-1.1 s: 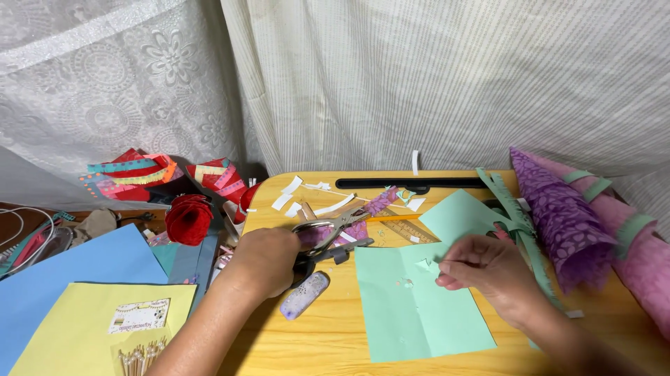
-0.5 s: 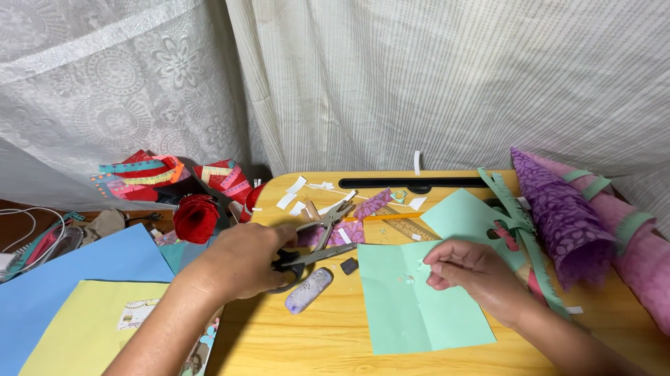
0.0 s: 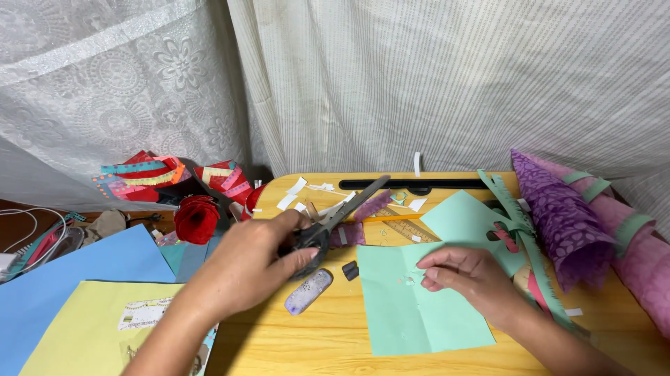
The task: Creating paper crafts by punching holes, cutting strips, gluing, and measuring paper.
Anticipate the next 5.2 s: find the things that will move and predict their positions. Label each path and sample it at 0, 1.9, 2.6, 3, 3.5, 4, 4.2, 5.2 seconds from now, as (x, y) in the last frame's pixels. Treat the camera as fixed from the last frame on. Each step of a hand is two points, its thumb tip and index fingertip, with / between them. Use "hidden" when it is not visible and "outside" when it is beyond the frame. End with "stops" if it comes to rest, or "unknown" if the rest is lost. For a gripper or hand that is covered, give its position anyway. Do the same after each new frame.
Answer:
black-handled scissors: (327, 227) hidden (164, 298) (399, 214) (467, 252) (466, 256) (461, 247) (434, 224)
small mint paper cutout: (419, 273) (423, 265) (428, 260) (483, 225) (514, 209) (513, 211) (505, 221) (458, 249)
right hand: (428, 272)/(419, 268) (431, 267)/(430, 264) (438, 262)/(432, 259) (489, 226)/(496, 223) (514, 219)/(523, 203) (500, 230)/(516, 203) (508, 230)/(516, 228) (452, 258)/(455, 260)

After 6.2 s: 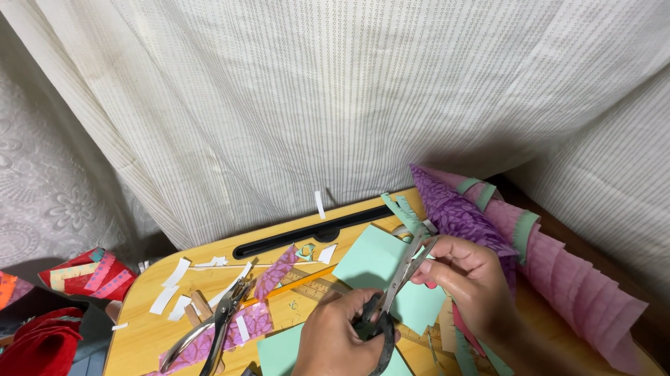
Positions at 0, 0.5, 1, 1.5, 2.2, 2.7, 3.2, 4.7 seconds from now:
black-handled scissors: (389, 297) (390, 297) (387, 294) (383, 296) (277, 318) (176, 331) (185, 352) (182, 360)
small mint paper cutout: (424, 257) (424, 258) (415, 252) (408, 253) (365, 291) (331, 319) (335, 326) hidden
left hand: (396, 333)/(393, 306) (401, 334)/(394, 309) (401, 329)/(390, 306) (400, 332)/(382, 315) (292, 361)/(287, 327) (171, 362)/(148, 351) outside outside
right hand: (424, 264)/(418, 271) (423, 270)/(413, 276) (420, 264)/(410, 272) (413, 267)/(406, 276) (372, 299)/(373, 296) (337, 332)/(341, 330) (336, 340)/(345, 340) (355, 319)/(358, 309)

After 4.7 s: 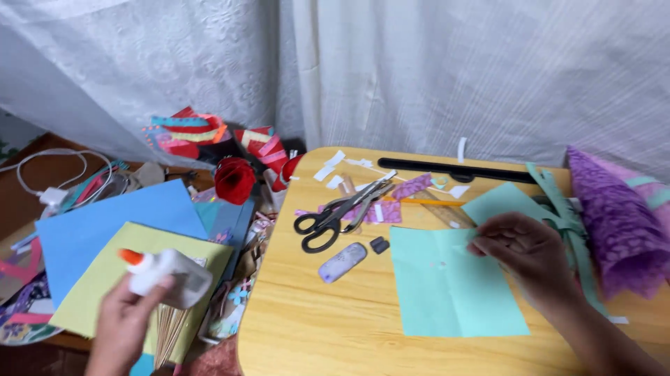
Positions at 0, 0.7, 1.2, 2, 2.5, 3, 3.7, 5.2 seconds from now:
white glue bottle with orange cap: (171, 278) (450, 254) (464, 234) (369, 167) (367, 169) (361, 173) (362, 172) (409, 186)
mint card with pink cutout: (507, 209) (507, 209) (507, 209) (507, 209) (519, 217) (555, 202) (555, 206) (541, 233)
left hand: (171, 282)/(173, 264) (471, 255)/(470, 242) (454, 269)/(466, 228) (359, 163)/(351, 161) (356, 162)/(351, 159) (347, 162)/(347, 159) (345, 160)/(349, 163) (399, 179)/(375, 167)
right hand: (476, 243)/(481, 237) (489, 236)/(480, 213) (514, 221)/(513, 211) (539, 252)/(540, 213) (542, 260)/(550, 262) (605, 234)/(599, 227) (611, 244)/(610, 240) (451, 239)/(449, 194)

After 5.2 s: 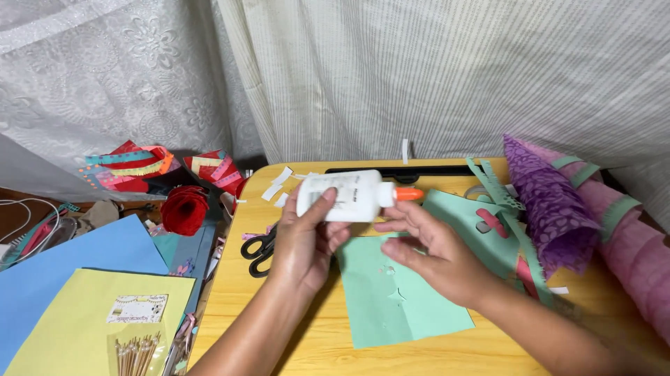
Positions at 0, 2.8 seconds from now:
yellow paper sheet: (105, 326) (81, 332)
left hand: (332, 191)/(313, 180) (204, 340)/(207, 309)

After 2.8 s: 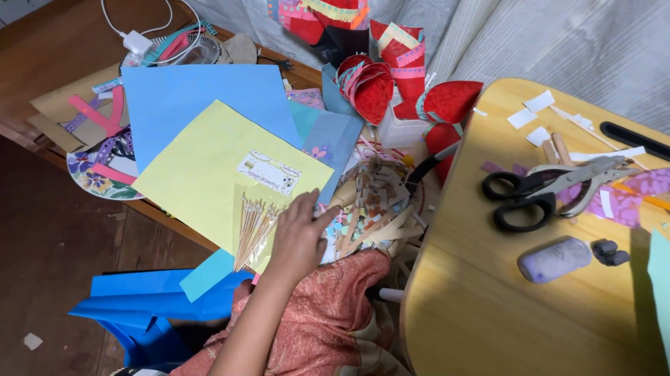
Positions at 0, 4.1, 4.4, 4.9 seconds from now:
wide turquoise paper strip: (207, 275) (365, 269) (609, 281) (610, 326)
yellow paper sheet: (230, 183) (235, 136) stops
left hand: (321, 242)/(335, 214) (374, 248)/(372, 192) (575, 298)/(571, 237) (593, 352)/(593, 330)

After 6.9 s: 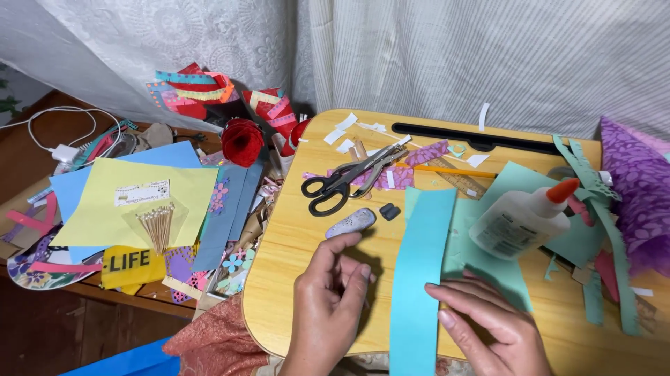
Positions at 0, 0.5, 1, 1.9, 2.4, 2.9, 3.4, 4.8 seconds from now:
white glue bottle with orange cap: (518, 222) (518, 222) (518, 222) (518, 222) (525, 215) (571, 114) (551, 133) (550, 134)
wide turquoise paper strip: (419, 282) (449, 255) (457, 266) (358, 226) (362, 230) (363, 231) (345, 235) (500, 187)
left hand: (365, 269)/(361, 239) (404, 204)/(403, 177) (406, 226)/(443, 206) (339, 149)/(355, 147) (370, 163)/(379, 162) (357, 166)/(364, 160) (359, 161)/(365, 160) (387, 169)/(385, 166)
right hand: (440, 312)/(431, 287) (470, 269)/(466, 251) (483, 261)/(463, 241) (583, 301)/(562, 285) (510, 232)/(526, 211) (557, 130)/(561, 104) (537, 149)/(548, 118) (504, 187)/(497, 211)

